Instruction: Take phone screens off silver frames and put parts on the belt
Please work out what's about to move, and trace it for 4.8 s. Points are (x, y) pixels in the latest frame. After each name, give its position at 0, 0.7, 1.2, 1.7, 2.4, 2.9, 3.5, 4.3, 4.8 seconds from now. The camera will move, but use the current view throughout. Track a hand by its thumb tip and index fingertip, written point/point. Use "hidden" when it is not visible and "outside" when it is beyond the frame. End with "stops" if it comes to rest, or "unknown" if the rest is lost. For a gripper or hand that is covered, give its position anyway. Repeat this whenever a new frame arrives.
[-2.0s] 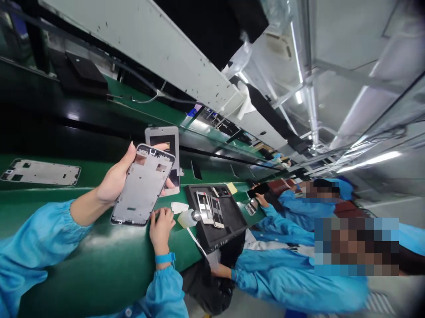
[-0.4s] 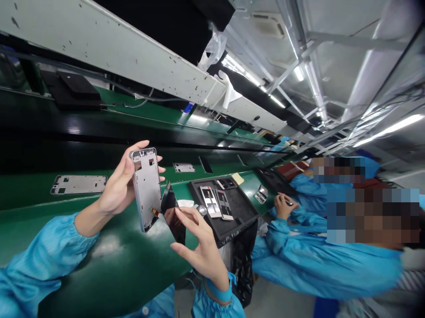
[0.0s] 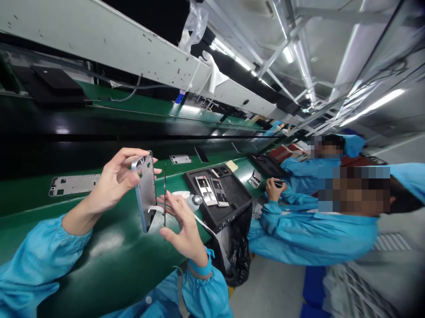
silver phone frame: (145, 193) (151, 196) (143, 194) (155, 228) (151, 211) (138, 192) (139, 187) hidden hidden
black phone screen: (165, 196) (153, 192) (146, 192) (154, 227) (150, 211) (138, 192) (138, 187) (182, 160) (195, 152)
left hand: (140, 175)/(147, 156) (157, 180)/(155, 166) (143, 166)/(154, 159) (164, 184)/(182, 192) (156, 170)/(163, 173) (132, 152)/(134, 149) (107, 146)/(130, 148) unknown
right hand: (161, 236)/(166, 193) (145, 225)/(158, 183) (141, 216)/(145, 191) (186, 193)/(157, 207) (178, 198)/(159, 212) (156, 217)/(154, 237) (129, 223)/(128, 242) (210, 191)/(214, 187) (210, 197)/(217, 190)

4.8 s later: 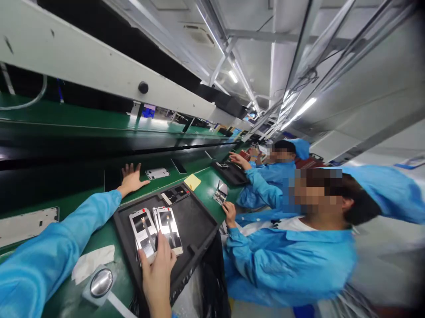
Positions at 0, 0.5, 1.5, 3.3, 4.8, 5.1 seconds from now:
silver phone frame: (157, 173) (161, 173) outside outside outside outside
black phone screen: (143, 232) (144, 234) hidden outside hidden hidden
left hand: (147, 172)/(143, 164) (160, 173)/(159, 168) unknown

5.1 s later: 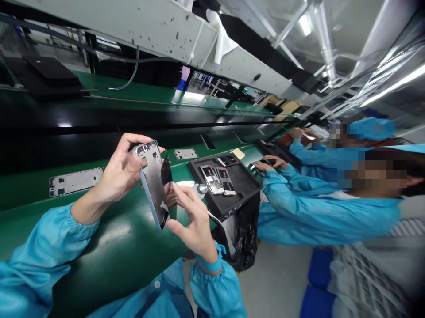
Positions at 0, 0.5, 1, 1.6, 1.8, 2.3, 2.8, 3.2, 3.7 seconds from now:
silver phone frame: (153, 184) (150, 185) (139, 173) (152, 224) (157, 223) (126, 183) (130, 184) (127, 181) (116, 178)
black phone screen: (167, 184) (154, 173) (141, 172) (147, 221) (151, 219) (126, 182) (131, 184) (127, 180) (118, 177)
left hand: (143, 154)/(150, 145) (152, 160)/(154, 150) (130, 155)/(146, 140) (149, 177)/(180, 189) (160, 186)/(178, 191) (96, 123)/(124, 130) (106, 132)/(124, 135) (97, 132)/(119, 131) (80, 120)/(109, 123)
right hand: (164, 223)/(169, 184) (145, 209)/(160, 172) (130, 203)/(146, 174) (186, 188)/(172, 217) (176, 187)/(175, 212) (150, 218)/(149, 241) (135, 226)/(143, 246) (116, 236)/(114, 250) (147, 209)/(143, 239)

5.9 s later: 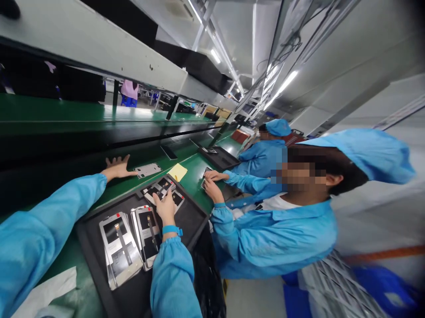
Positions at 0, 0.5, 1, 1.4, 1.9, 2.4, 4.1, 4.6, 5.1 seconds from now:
silver phone frame: (147, 170) (137, 167) outside outside outside (69, 297) outside outside outside
black phone screen: (161, 196) (160, 197) (156, 196) (11, 314) hidden hidden hidden hidden hidden
left hand: (133, 167)/(131, 159) (137, 168)/(134, 162) outside unknown
right hand: (155, 193)/(162, 188) (155, 195)/(166, 188) (155, 183)/(157, 186) unknown

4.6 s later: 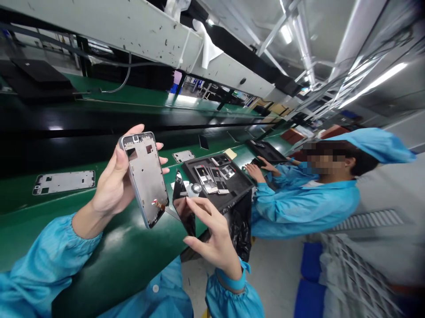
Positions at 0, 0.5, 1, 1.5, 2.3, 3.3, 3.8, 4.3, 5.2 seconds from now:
silver phone frame: (147, 178) (165, 189) (161, 186) (159, 194) (165, 212) (146, 174) (169, 140) hidden hidden
black phone screen: (183, 205) (172, 180) (162, 178) (157, 194) (161, 211) (143, 174) (174, 140) (188, 145) (188, 145)
silver phone frame: (183, 155) (183, 155) (183, 155) (183, 155) (183, 155) (183, 155) (183, 155) (183, 155) (222, 141)
left hand: (123, 144)/(145, 129) (160, 175)/(159, 151) (165, 170)/(162, 153) (155, 150)/(171, 161) (177, 171)/(181, 177) (109, 134)/(141, 141) (164, 113)/(168, 116) (184, 126)/(180, 122) (211, 151)/(211, 145)
right hand: (182, 241)/(184, 198) (169, 229)/(176, 184) (161, 215)/(167, 175) (179, 191)/(176, 165) (190, 170)/(175, 192) (149, 209)/(145, 216) (200, 170)/(197, 179) (219, 174)/(216, 182) (220, 178)/(219, 185)

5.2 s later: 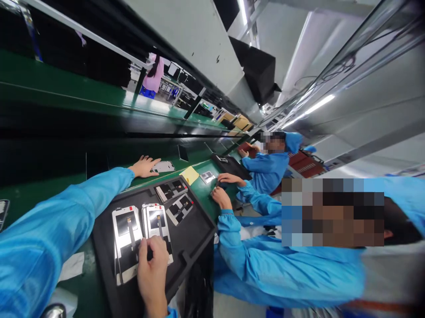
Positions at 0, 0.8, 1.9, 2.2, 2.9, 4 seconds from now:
silver phone frame: (162, 166) outside hidden hidden hidden hidden
right hand: (147, 240)/(144, 257) (122, 242)/(135, 234) unknown

